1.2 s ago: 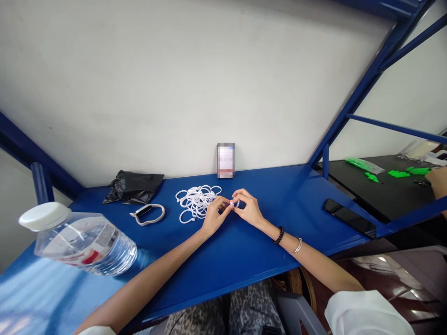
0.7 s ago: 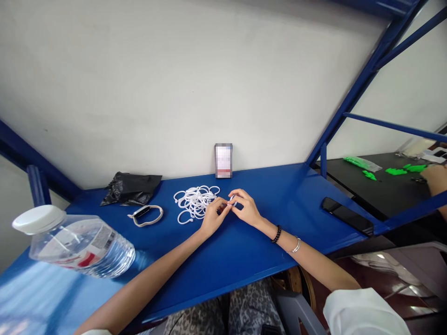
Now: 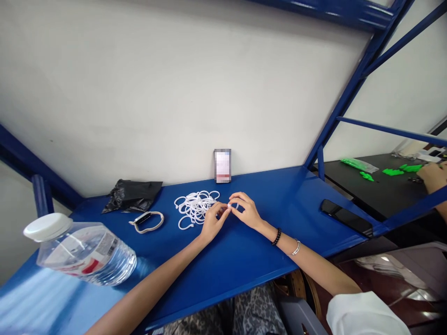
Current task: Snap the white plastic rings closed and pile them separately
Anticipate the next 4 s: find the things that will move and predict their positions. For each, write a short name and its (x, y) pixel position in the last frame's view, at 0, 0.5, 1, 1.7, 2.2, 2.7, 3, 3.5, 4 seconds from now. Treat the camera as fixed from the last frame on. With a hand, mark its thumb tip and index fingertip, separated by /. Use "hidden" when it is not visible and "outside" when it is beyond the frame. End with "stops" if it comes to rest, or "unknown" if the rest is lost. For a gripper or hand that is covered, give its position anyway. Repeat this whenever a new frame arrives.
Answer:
right hand: (231, 205)/(228, 206) (231, 206)/(229, 207) (230, 207)/(229, 207) (230, 206)/(229, 206) (231, 207)/(227, 207) (230, 211)/(225, 199) stops

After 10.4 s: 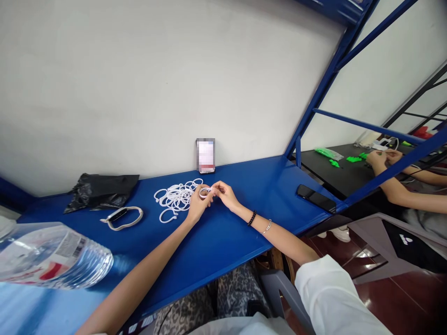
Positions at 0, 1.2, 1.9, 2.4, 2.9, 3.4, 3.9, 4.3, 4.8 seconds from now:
left hand: (214, 190)/(210, 190) (214, 189)/(210, 185) (216, 191)/(210, 190) (212, 187)/(211, 192) (217, 192)/(210, 194) (217, 194)/(206, 195) (216, 193)/(211, 198) stops

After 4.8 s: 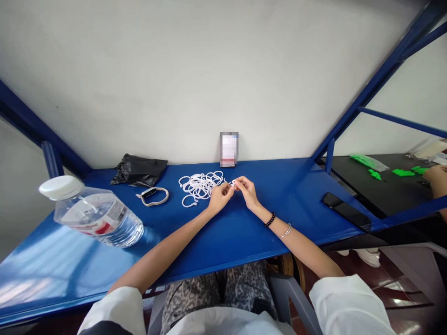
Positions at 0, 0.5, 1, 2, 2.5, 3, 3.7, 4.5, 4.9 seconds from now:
left hand: (235, 186)/(231, 195) (237, 187)/(233, 187) (237, 188)/(234, 179) (231, 184)/(228, 185) (232, 184)/(229, 185) (231, 182)/(229, 184) (233, 184)/(230, 184) (238, 188)/(232, 186) (237, 186)/(233, 192)

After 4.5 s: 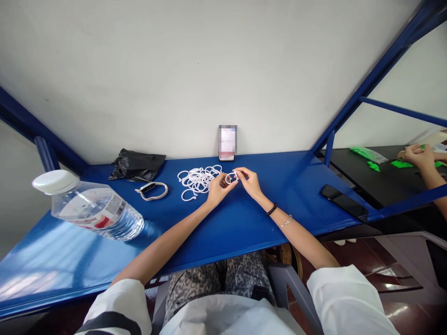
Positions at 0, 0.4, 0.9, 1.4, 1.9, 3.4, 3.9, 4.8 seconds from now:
left hand: (237, 181)/(231, 180) (236, 179)/(232, 185) (227, 173)/(229, 187) (234, 177)/(231, 176) (236, 180)/(232, 177) (233, 182)/(237, 173) (237, 183)/(239, 182) (229, 176)/(232, 172)

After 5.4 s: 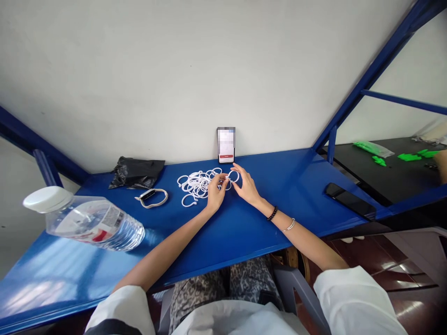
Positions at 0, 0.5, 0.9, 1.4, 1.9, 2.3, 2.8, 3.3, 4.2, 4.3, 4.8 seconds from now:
left hand: (228, 178)/(228, 176) (227, 178)/(227, 179) (226, 178)/(226, 179) (231, 180)/(229, 173) (226, 178)/(226, 177) (231, 180)/(230, 181) (232, 179)/(232, 189) (233, 182)/(227, 194) stops
right hand: (234, 181)/(232, 163) (232, 183)/(231, 164) (231, 184)/(231, 167) (231, 183)/(231, 168) (230, 182)/(230, 185) (232, 176)/(231, 182) (234, 175)/(240, 186) (233, 181)/(238, 189) (234, 177)/(238, 186) (234, 178)/(238, 186) (232, 181)/(234, 186)

